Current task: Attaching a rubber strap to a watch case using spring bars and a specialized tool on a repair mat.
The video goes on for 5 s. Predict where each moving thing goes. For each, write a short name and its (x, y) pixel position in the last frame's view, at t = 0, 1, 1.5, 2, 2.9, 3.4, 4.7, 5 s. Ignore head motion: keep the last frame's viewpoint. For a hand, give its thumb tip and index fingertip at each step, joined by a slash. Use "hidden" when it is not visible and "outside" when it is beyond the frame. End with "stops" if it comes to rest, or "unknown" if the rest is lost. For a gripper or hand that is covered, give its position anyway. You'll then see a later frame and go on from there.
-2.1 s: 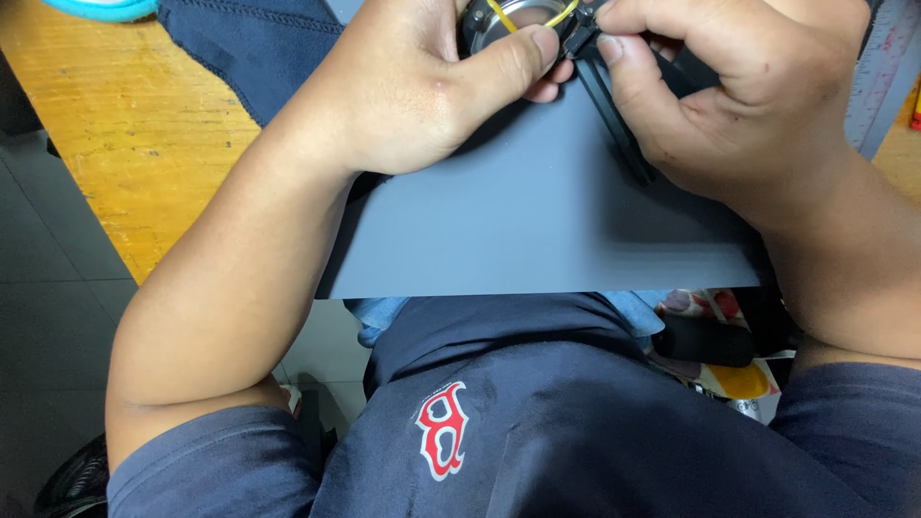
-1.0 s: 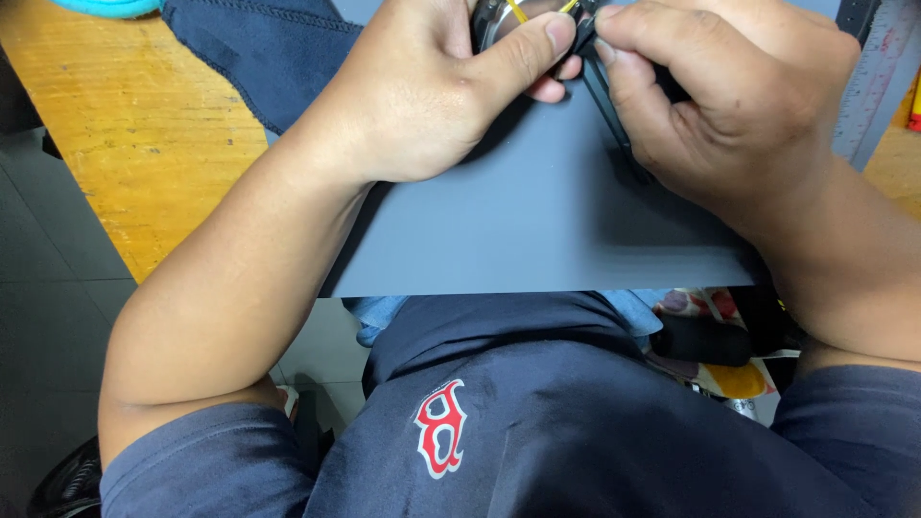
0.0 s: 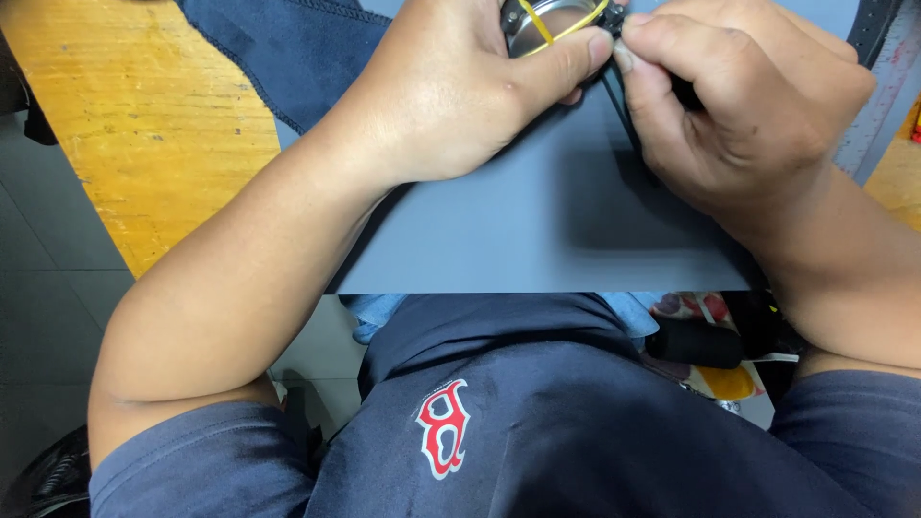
black watch case with yellow rubber band: (558, 23) hidden hidden outside outside outside outside outside
black rubber strap with buckle: (616, 22) (700, 29) hidden hidden outside outside outside outside
dark precision screwdriver: (619, 101) (619, 101) (648, 72) (678, 76) (741, 83) (741, 100) (776, 146) (781, 144)
small metal pin bit: hidden hidden hidden hidden outside (649, 32) (652, 79) (652, 73)
left hand: (602, 37)/(562, 80) outside/(560, 49) unknown
right hand: (630, 25)/(641, 30) (816, 56)/(828, 91) (636, 72)/(647, 27) outside/(873, 70) (672, 45)/(651, 52) (633, 78)/(629, 58) (672, 95)/(680, 98) (669, 72)/(677, 76)

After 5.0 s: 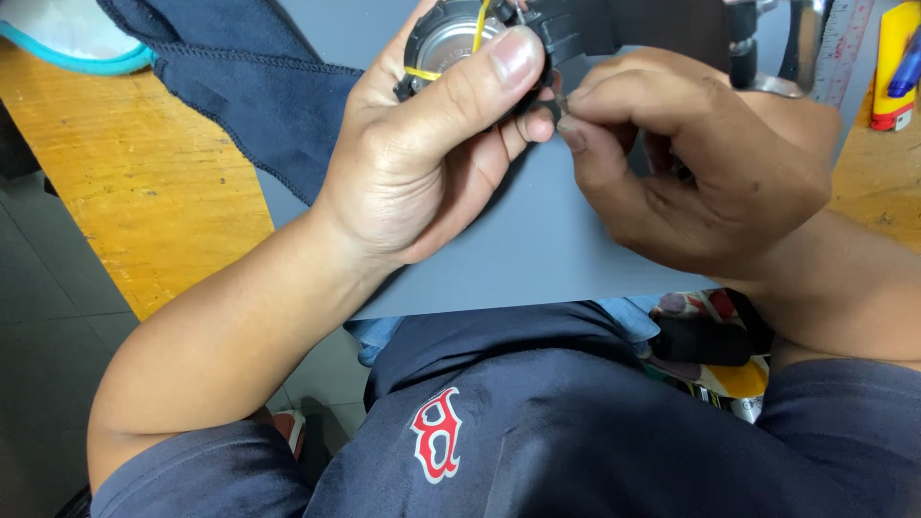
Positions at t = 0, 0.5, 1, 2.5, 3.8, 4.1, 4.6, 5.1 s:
black watch case with yellow rubber band: (463, 55) (467, 58) (470, 64) (482, 75) (540, 110) (548, 114) (549, 117) (546, 108)
black rubber strap with buckle: (645, 26) (653, 26) (653, 27) (621, 24) outside stops
dark precision screwdriver: (665, 161) (663, 168) (668, 171) (724, 161) hidden (776, 131) (744, 133) hidden
small metal pin bit: (557, 105) (560, 103) (562, 94) (576, 109) (613, 116) (613, 116) hidden hidden
left hand: (520, 55)/(508, 49) (521, 58)/(508, 45) (522, 61)/(518, 30) (518, 58)/(522, 25) (543, 56)/(591, 59) (554, 64)/(592, 74) (556, 70)/(592, 80) (571, 85)/(584, 55)
right hand: (571, 102)/(581, 105) (571, 107)/(587, 102) (576, 102)/(589, 100) (568, 108)/(600, 113) (675, 102)/(650, 90) (661, 115)/(658, 99) (649, 109)/(641, 95) (648, 107)/(638, 92)

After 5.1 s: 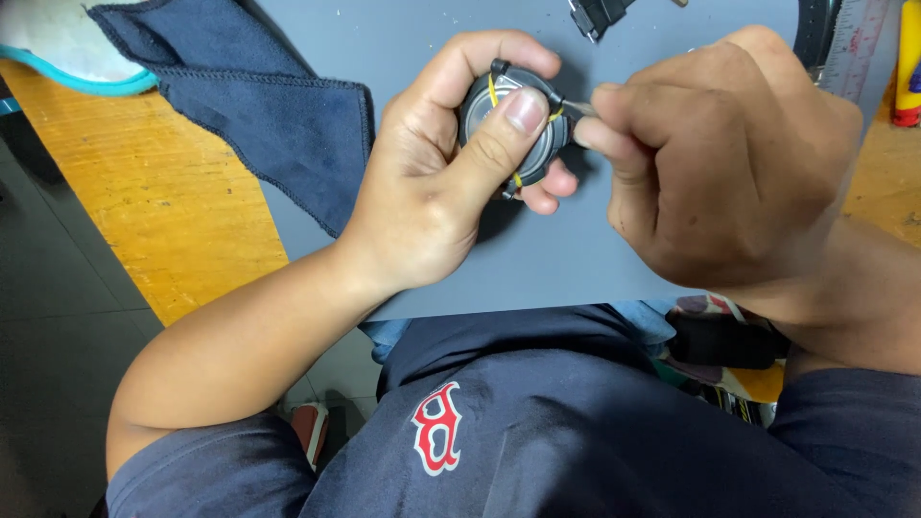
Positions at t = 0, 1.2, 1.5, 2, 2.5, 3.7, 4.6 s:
black watch case with yellow rubber band: (512, 127) (514, 159) (518, 184) (507, 174) (493, 166) (506, 173) (521, 182)
dark precision screwdriver: hidden (684, 188) (716, 141) (776, 52) (778, 47) hidden hidden
small metal pin bit: (580, 107) (590, 158) (597, 189) (590, 166) (579, 152) (590, 161) (595, 176)
left hand: (532, 105)/(551, 72) (537, 158)/(540, 124) (537, 189)/(549, 153) (534, 178)/(544, 136) (519, 163)/(529, 107) (524, 176)/(536, 145) (533, 193)/(549, 156)
right hand: (617, 124)/(614, 105) (621, 157)/(627, 151) (622, 201)/(615, 167) (625, 160)/(620, 146) (580, 191)/(607, 118) (610, 164)/(613, 145) (602, 175)/(613, 172)

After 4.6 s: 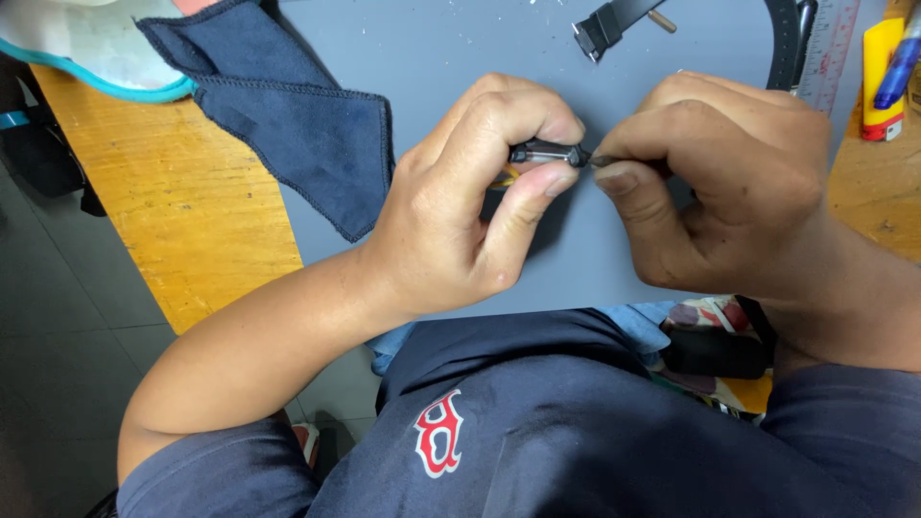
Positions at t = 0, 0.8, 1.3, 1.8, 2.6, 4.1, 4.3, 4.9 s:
black watch case with yellow rubber band: (538, 158) (491, 70) (500, 72) (505, 76) (508, 77) (521, 103) (515, 108) (501, 114)
black rubber strap with buckle: (614, 20) (614, 20) (605, 42) (708, 39) (745, 102) (607, 89) (596, 98) (573, 104)
small metal pin bit: (599, 161) (569, 71) (555, 129) (553, 140) (562, 145) (563, 159) (558, 165) hidden
left hand: (551, 164)/(562, 138) (509, 72)/(510, 21) (532, 81)/(518, 15) (538, 87)/(534, 14) (542, 94)/(538, 29) (555, 120)/(546, 38) (551, 123)/(540, 49) (568, 137)/(544, 70)

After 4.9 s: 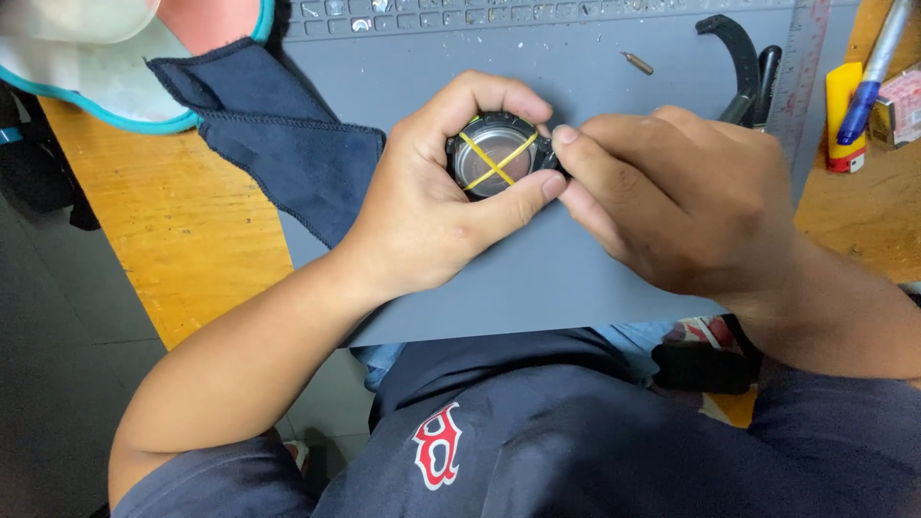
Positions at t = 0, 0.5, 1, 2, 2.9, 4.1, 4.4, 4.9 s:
black watch case with yellow rubber band: (497, 157) (474, 127) (471, 121) (495, 157) stops
black rubber strap with buckle: (561, 158) (595, 131) (588, 120) (620, 167) (554, 148) (547, 151) stops
left hand: (558, 177)/(535, 119) (539, 141)/(512, 91) (534, 130)/(503, 83) (556, 172)/(534, 121) (549, 164)/(522, 115) (544, 166)/(521, 114) stops
right hand: (566, 174)/(565, 141) (770, 32)/(797, 73) (640, 90)/(673, 60) (563, 138)/(564, 133) (577, 159)/(569, 152) (566, 161)/(565, 143) (565, 159)/(565, 143) (563, 170)/(560, 151)

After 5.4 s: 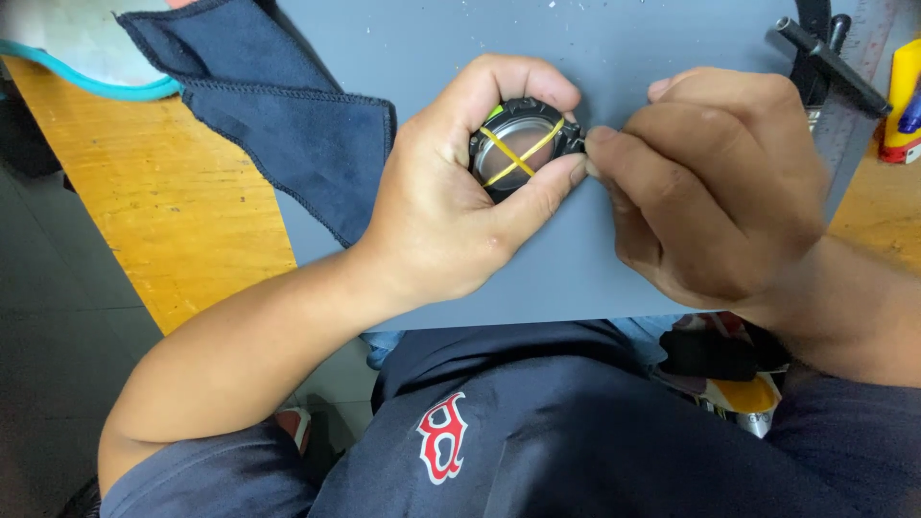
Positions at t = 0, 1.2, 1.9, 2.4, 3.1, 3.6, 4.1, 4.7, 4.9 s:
black watch case with yellow rubber band: (521, 147) (525, 155) (519, 156) (517, 127) (523, 138) (525, 139) (522, 134) stops
black rubber strap with buckle: hidden hidden (601, 154) (620, 143) (647, 165) (655, 163) (650, 161) (650, 156) (648, 152)
small metal pin bit: hidden hidden hidden (559, 198) (552, 215) (554, 217) (554, 209) stops
left hand: (579, 160)/(565, 102) (579, 167)/(570, 114) (588, 164)/(569, 111) (579, 137)/(568, 86) (567, 135)/(580, 93) (563, 137)/(582, 100) (564, 130)/(582, 92) (561, 131)/(580, 94) (557, 122)/(582, 89)
right hand: (617, 170)/(600, 138) (634, 171)/(603, 152) (649, 140)/(626, 141) (666, 113)/(623, 131) (644, 119)/(619, 147) (557, 206)/(622, 141) (562, 194)/(621, 137) (558, 187)/(618, 131) (561, 184)/(626, 124)

